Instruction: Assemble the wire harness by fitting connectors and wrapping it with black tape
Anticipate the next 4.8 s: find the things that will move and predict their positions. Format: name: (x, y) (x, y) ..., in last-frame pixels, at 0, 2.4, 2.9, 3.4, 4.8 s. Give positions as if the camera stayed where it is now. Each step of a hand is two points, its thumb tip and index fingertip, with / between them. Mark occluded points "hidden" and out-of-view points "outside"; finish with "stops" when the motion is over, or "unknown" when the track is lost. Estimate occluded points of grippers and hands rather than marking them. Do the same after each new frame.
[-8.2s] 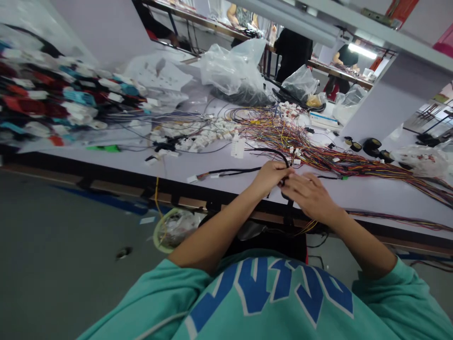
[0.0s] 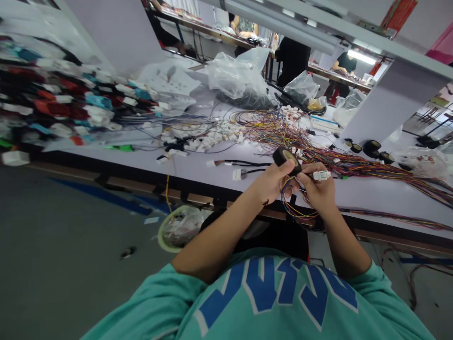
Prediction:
black tape roll: (286, 161) hidden (323, 187) (317, 151) (314, 182)
wire harness with white connectors: (294, 183) (294, 173) (297, 177) (296, 175) (301, 180)
left hand: (303, 166)/(300, 173) (325, 165)/(332, 167) (333, 207)/(331, 179) (326, 160)/(323, 159) (322, 203)/(317, 177)

